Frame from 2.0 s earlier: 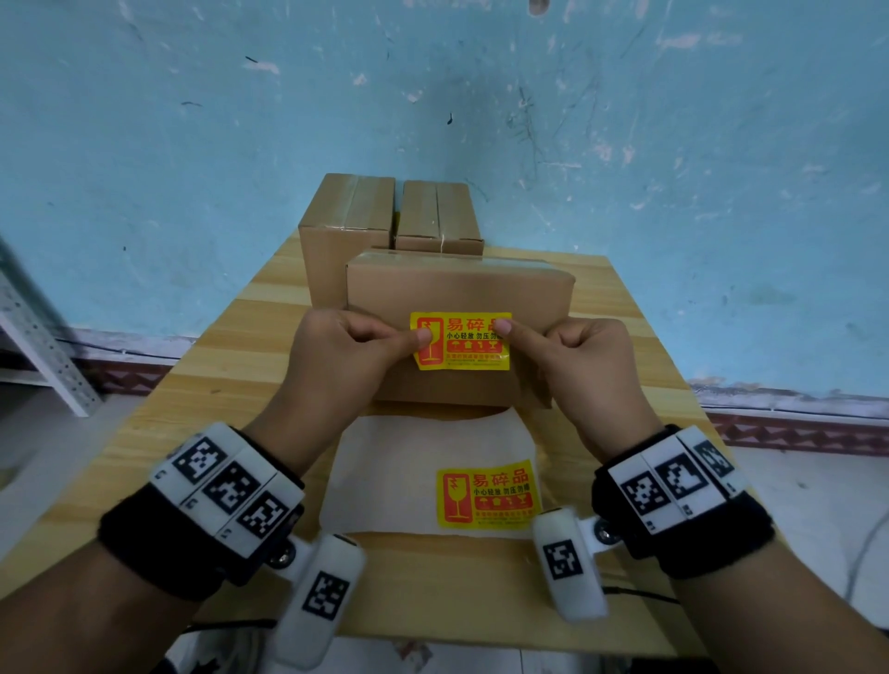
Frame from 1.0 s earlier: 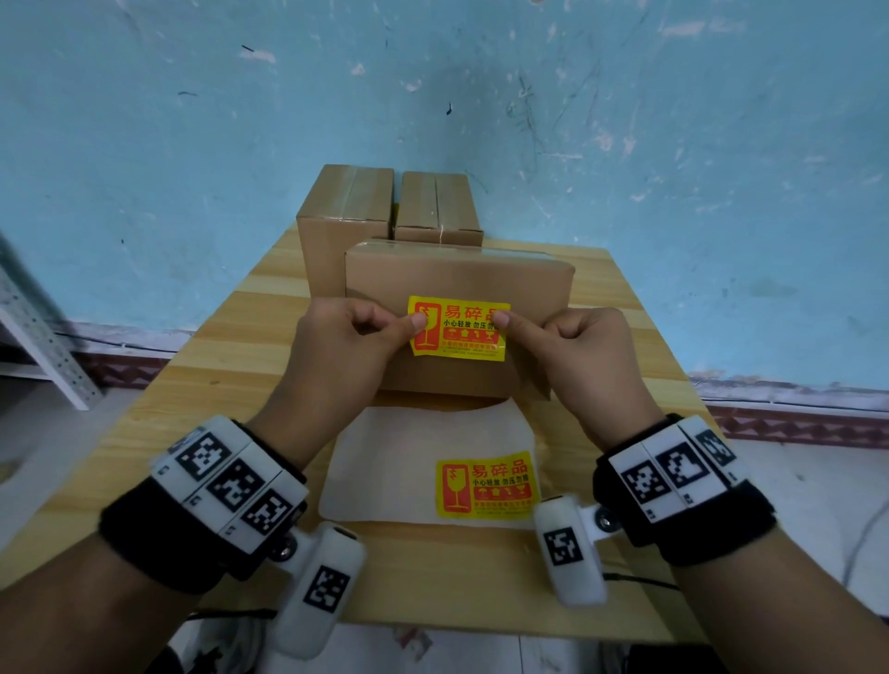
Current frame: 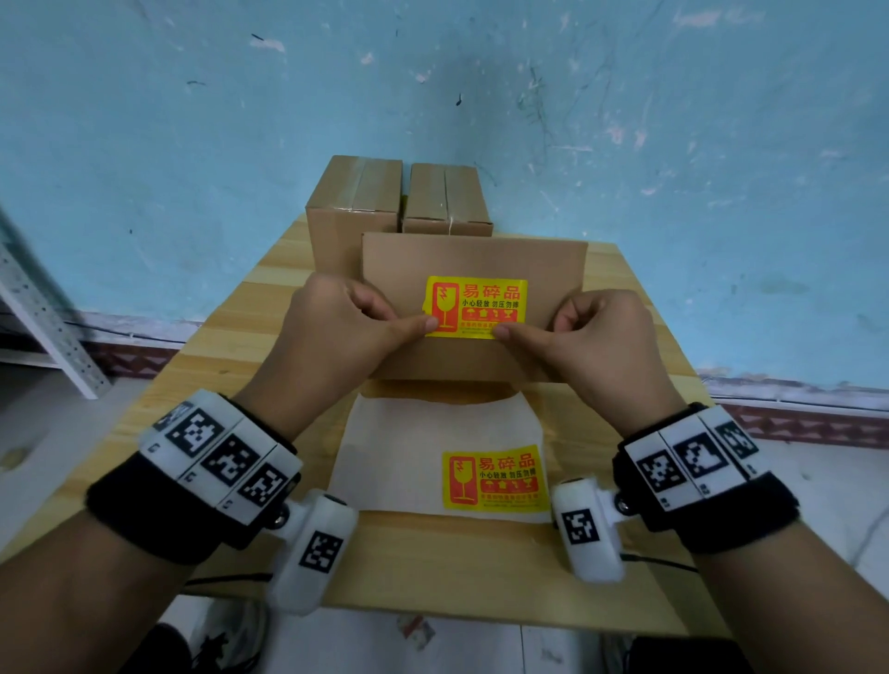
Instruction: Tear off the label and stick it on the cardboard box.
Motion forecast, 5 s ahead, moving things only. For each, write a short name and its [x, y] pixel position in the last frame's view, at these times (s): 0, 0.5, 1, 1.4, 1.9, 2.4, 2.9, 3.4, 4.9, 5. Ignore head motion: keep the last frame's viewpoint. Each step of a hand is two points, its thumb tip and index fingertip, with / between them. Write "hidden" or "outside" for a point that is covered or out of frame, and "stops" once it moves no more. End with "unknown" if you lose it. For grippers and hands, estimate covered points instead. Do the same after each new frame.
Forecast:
yellow fragile label: [475, 307] [460, 311] [481, 311] [481, 292] [482, 311] [479, 313] [474, 314] [468, 306] [462, 320] [462, 320]
brown cardboard box: [472, 307] [459, 311] [478, 313] [484, 290] [481, 305] [478, 312] [471, 315] [466, 309] [458, 320] [458, 320]
left hand: [435, 315]/[400, 335] [445, 303]/[363, 339] [434, 299]/[347, 332] [438, 250]/[377, 207] [477, 294]/[365, 231] [432, 282]/[381, 235] [468, 342]/[373, 224] [427, 334]/[380, 221] [401, 319]/[377, 238] [399, 320]/[376, 238]
right hand: [501, 327]/[564, 350] [500, 333]/[558, 360] [503, 294]/[589, 303] [490, 293]/[578, 242] [490, 278]/[570, 241] [519, 267]/[556, 245] [480, 334]/[565, 238] [522, 338]/[565, 223] [505, 351]/[553, 242] [506, 351]/[552, 243]

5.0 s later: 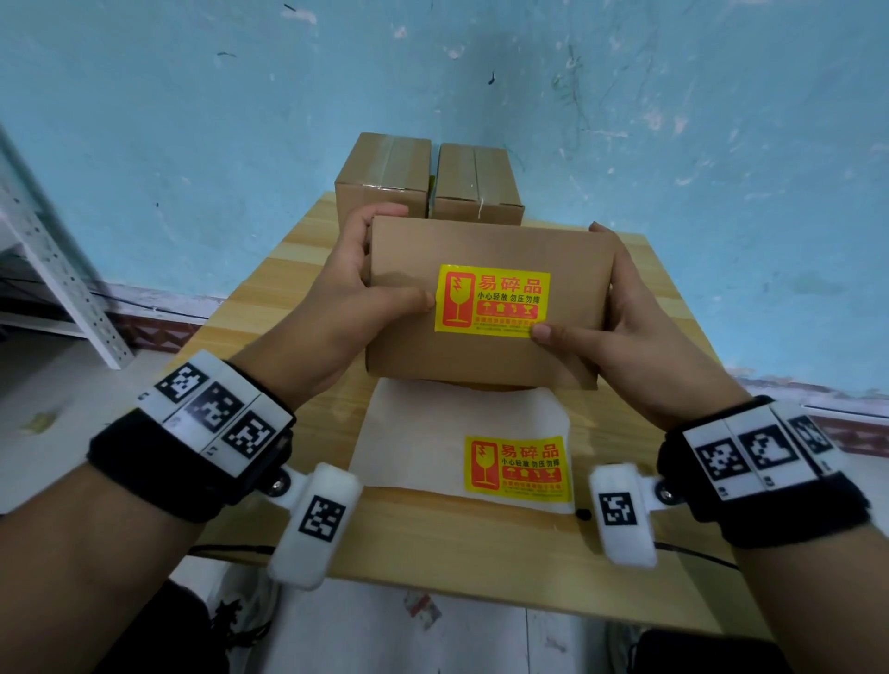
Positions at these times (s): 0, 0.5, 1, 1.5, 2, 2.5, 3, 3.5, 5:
left hand: [429, 298]/[408, 214] [433, 298]/[410, 216] [434, 297]/[409, 215] [446, 294]/[409, 210] [435, 290]/[384, 191] [439, 304]/[426, 286] [440, 297]/[433, 291] [422, 288]/[418, 297] [424, 291]/[400, 275]

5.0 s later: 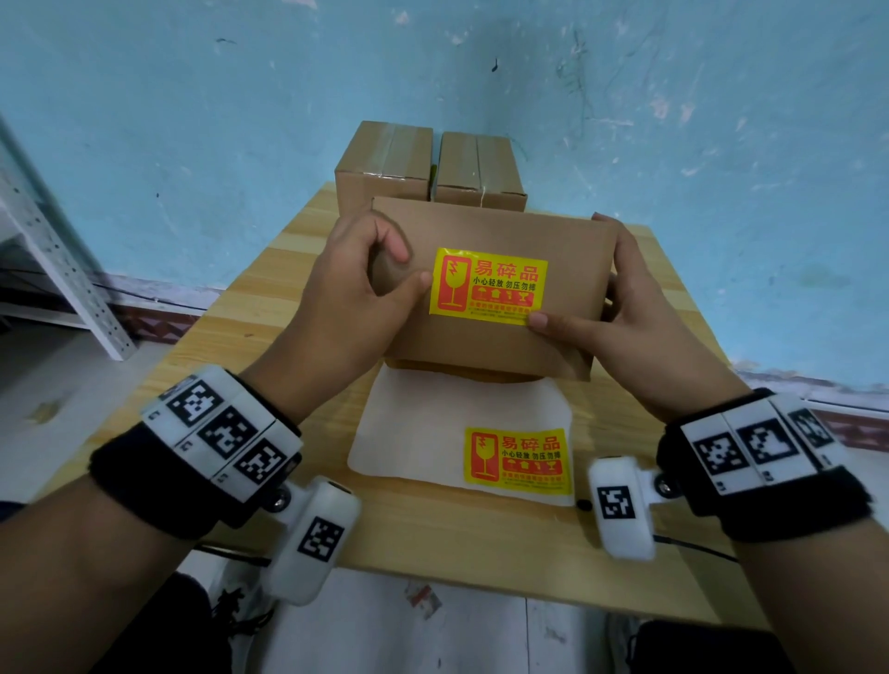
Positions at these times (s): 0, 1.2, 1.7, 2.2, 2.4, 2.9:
yellow fragile label: [488, 286] [515, 320] [610, 310] hidden hidden hidden
brown cardboard box: [489, 289] [512, 292] [561, 293] [569, 266] [576, 257] [561, 237]
left hand: [426, 280]/[402, 264] [417, 291]/[422, 231] [438, 325]/[475, 268] [450, 345]/[490, 306] [441, 337]/[479, 315] [430, 319]/[461, 310]
right hand: [535, 321]/[584, 224] [585, 338]/[606, 243] [622, 303]/[614, 320] [574, 286]/[636, 236] [592, 283]/[646, 282] [567, 268]/[595, 221]

